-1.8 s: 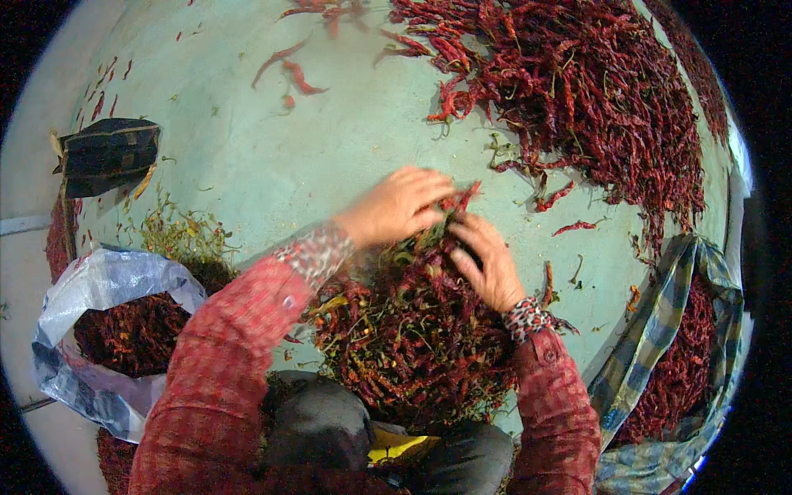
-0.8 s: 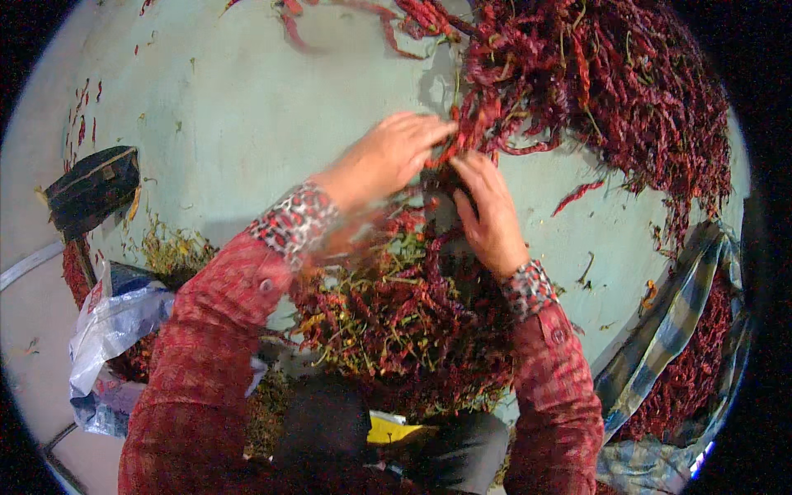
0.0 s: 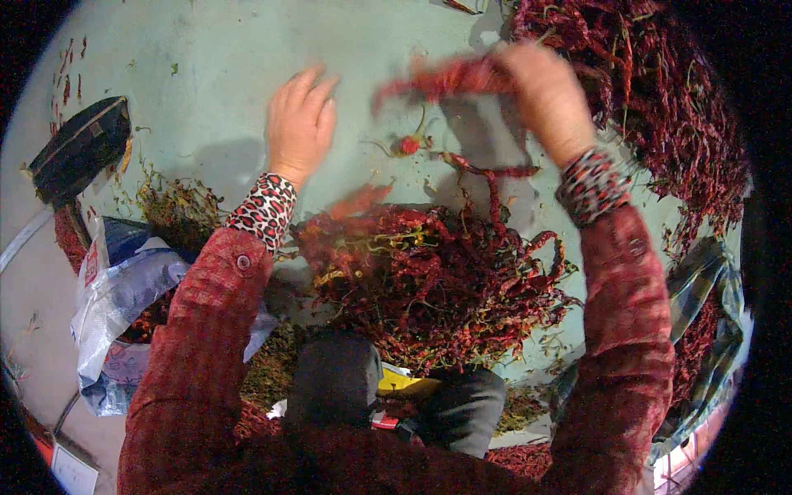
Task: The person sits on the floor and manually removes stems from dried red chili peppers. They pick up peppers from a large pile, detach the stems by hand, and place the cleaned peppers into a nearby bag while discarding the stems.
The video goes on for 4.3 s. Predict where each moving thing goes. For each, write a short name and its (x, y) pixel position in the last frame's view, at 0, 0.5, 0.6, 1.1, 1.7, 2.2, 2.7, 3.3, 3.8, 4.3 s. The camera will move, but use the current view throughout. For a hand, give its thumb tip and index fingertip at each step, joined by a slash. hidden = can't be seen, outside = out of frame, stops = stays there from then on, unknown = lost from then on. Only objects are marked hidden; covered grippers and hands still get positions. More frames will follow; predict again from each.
slender red chili: (607, 186) (607, 186) (607, 186) (544, 54) hidden hidden hidden hidden hidden hidden
handful of long red chilies: (458, 78) (446, 38) (446, 38) (446, 38) hidden hidden hidden hidden hidden hidden
left hand: (329, 102)/(333, 80) (326, 107)/(329, 84) (321, 108)/(324, 85) (323, 117)/(327, 93) (332, 121)/(333, 96) (347, 130)/(349, 102) (349, 129)/(351, 100) (344, 132)/(347, 104) (327, 116)/(334, 92) (325, 110)/(330, 87)
right hand: (521, 82)/(498, 55) (602, 215)/(616, 200) (597, 195)/(617, 189) (547, 71)/(553, 54) (581, 75)/(588, 58) outside outside outside (682, 311)/(681, 309) (701, 244)/(690, 235)

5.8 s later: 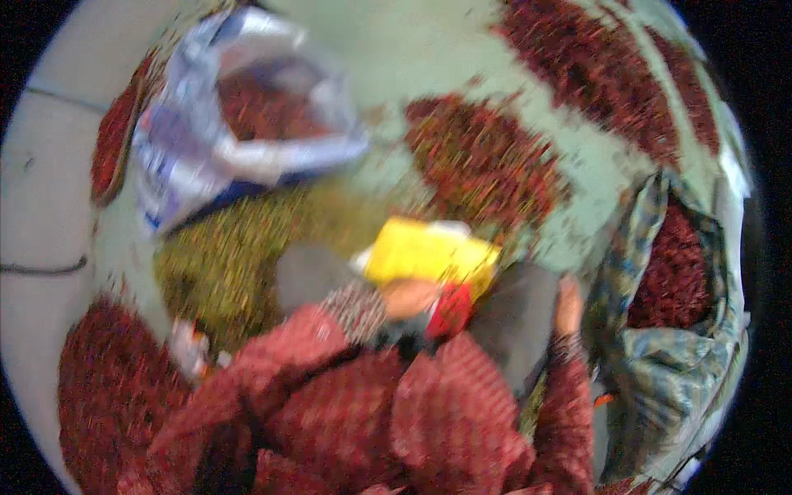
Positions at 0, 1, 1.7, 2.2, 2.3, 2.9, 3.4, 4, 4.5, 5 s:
left hand: (434, 300)/(433, 295) (397, 209)/(404, 199) (463, 192)/(455, 194) (391, 116)/(387, 112) (379, 113)/(374, 110) (384, 137)/(366, 118) (363, 147)/(351, 131) (357, 145)/(351, 132) (396, 157)/(401, 144) (424, 171)/(420, 164)
right hand: (565, 285)/(560, 279) (463, 257)/(463, 238) (445, 278)/(439, 276) (445, 266)/(442, 266) (446, 263)/(443, 262) (446, 257)/(443, 256) (446, 258)/(442, 258) (450, 255)/(446, 253) stops

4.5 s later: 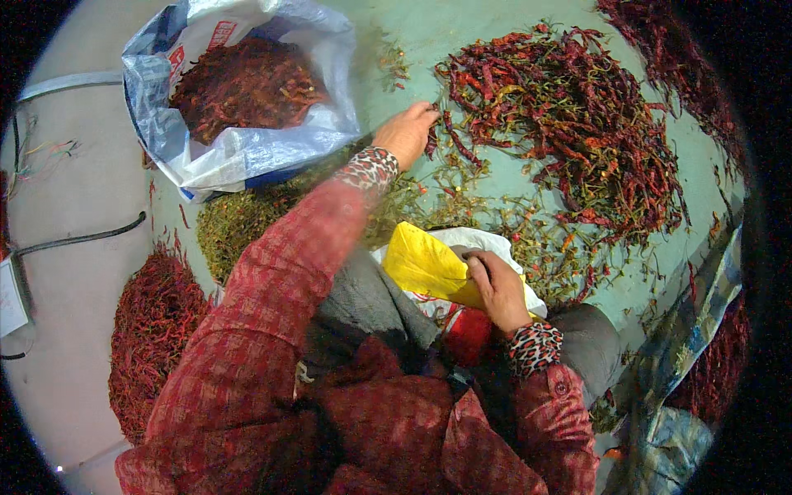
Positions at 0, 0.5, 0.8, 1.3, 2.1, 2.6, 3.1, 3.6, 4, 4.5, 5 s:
yellow, red and white folded sack: (448, 282) (450, 281) (450, 289) (456, 312) (484, 268) (474, 283) (470, 281) (474, 299) (456, 287) stops
small bunch of dried red chilies: hidden hidden hidden (526, 282) (547, 409) (514, 387) (514, 348) (503, 332) (514, 329) (555, 337) (543, 337)
curved red chili: (589, 278) (589, 278) (589, 278) (589, 278) (589, 278) (589, 278) (589, 278) (589, 278) (589, 278) (581, 276) (524, 321)
left hand: (425, 128)/(432, 111) (459, 149)/(454, 138) (477, 220)/(480, 207) (474, 291)/(488, 282) (470, 243)/(481, 231) (456, 267)/(470, 258) (463, 292)/(472, 276) (501, 236)/(501, 223) (509, 190)/(507, 179) (577, 250)/(583, 243) (516, 323)/(523, 311)
right hand: (475, 265)/(474, 258) (477, 262)/(478, 255) (494, 245)/(496, 231) (502, 286)/(509, 275) (526, 411)/(548, 395) (498, 399)/(507, 382) (501, 363)/(503, 345) (490, 348)/(492, 333) (502, 344)/(495, 335) (537, 343)/(530, 331) (528, 335)/(531, 318)

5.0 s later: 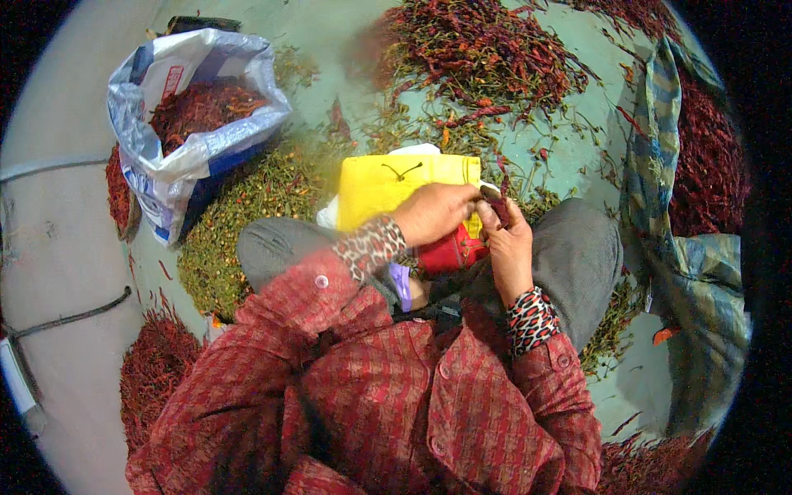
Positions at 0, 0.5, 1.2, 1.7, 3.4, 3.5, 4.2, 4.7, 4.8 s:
small bunch of dried red chilies: (501, 204) (520, 196) (528, 198) (475, 207) (485, 180) (485, 181) (479, 190) (467, 216) (476, 235)
left hand: (472, 207)/(474, 197) (470, 116)/(462, 110) (473, 222)/(464, 216) (460, 206)/(464, 198) (466, 175)/(469, 167) (465, 178)/(469, 172) (444, 197)/(448, 194) (402, 186)/(406, 187) (345, 171)/(353, 172)
right hand: (483, 205)/(482, 196) (512, 195)/(503, 188) (529, 189)/(516, 184) (464, 215)/(458, 204) (475, 191)/(474, 181) (473, 193)/(471, 184) (467, 201)/(462, 199) (453, 236)/(448, 229) (448, 262)/(441, 244)

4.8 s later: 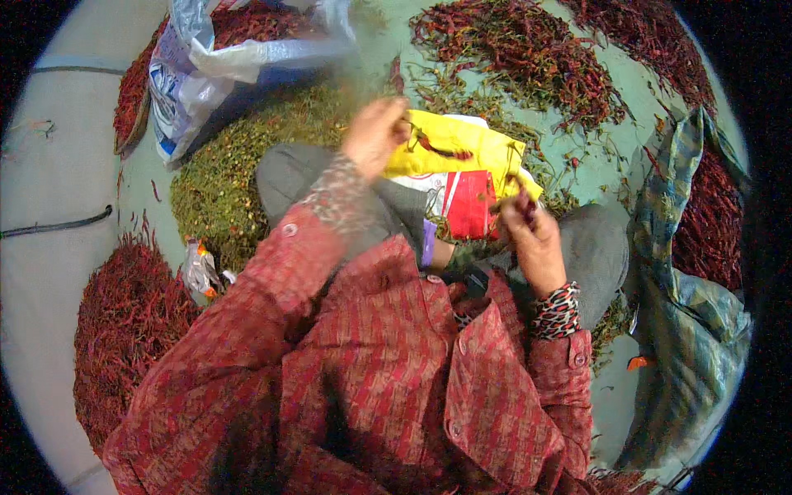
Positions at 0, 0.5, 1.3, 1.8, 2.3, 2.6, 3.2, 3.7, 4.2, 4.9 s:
small bunch of dried red chilies: (523, 204) (478, 201) (519, 186) (547, 145) (547, 148) (544, 152) (515, 158) (496, 188) (498, 201) (552, 171)
twisted red chili: hidden hidden hidden hidden hidden hidden (489, 118) (443, 135) (480, 199) hidden
left hand: (413, 113)/(418, 118) (446, 165)/(458, 167) (468, 175)/(470, 175) (461, 76)/(452, 69) (506, 144)/(503, 137) (486, 81)/(478, 75) (482, 138)/(483, 140) (457, 170)/(462, 176) (478, 229)/(476, 233) (461, 153)/(462, 150)
right hand: (493, 222)/(487, 205) (478, 232)/(470, 197) (499, 196)/(495, 199) (537, 142)/(535, 149) (534, 138)/(529, 140) (539, 140)/(531, 144) (502, 153)/(495, 154) (480, 207)/(470, 190) (482, 213)/(484, 196) (540, 167)/(538, 158)

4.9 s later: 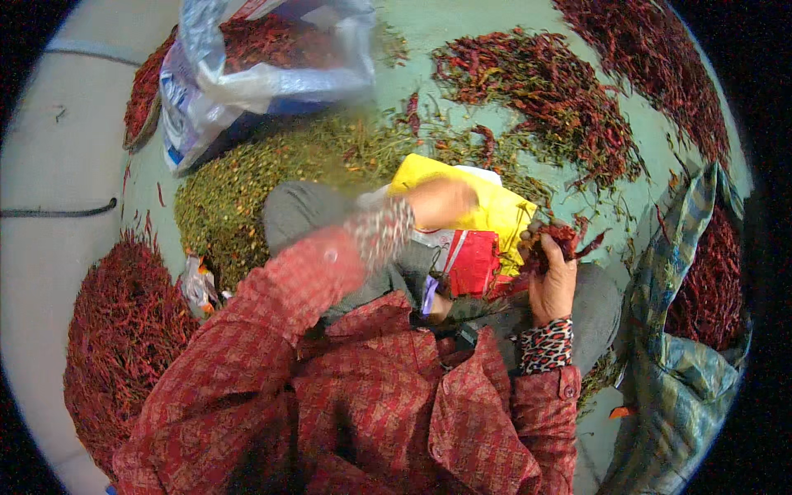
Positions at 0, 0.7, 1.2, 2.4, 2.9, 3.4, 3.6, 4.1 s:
small bunch of dried red chilies: (559, 241) (531, 229) (537, 231) (543, 237) (540, 224) (522, 230) (516, 233) (509, 239)
left hand: (470, 206)/(471, 201) (493, 234)/(489, 228) (427, 95)/(408, 88) (511, 160)/(513, 156) (491, 136)/(487, 133) (485, 238)/(486, 228) (483, 222)/(493, 215) (477, 216)/(481, 216)
right hand: (548, 237)/(548, 225) (510, 230)/(516, 211) (519, 227)/(517, 231) (527, 237)/(521, 226) (524, 221)/(517, 219) (510, 225)/(502, 212) (502, 230)/(497, 216) (488, 239)/(484, 224)

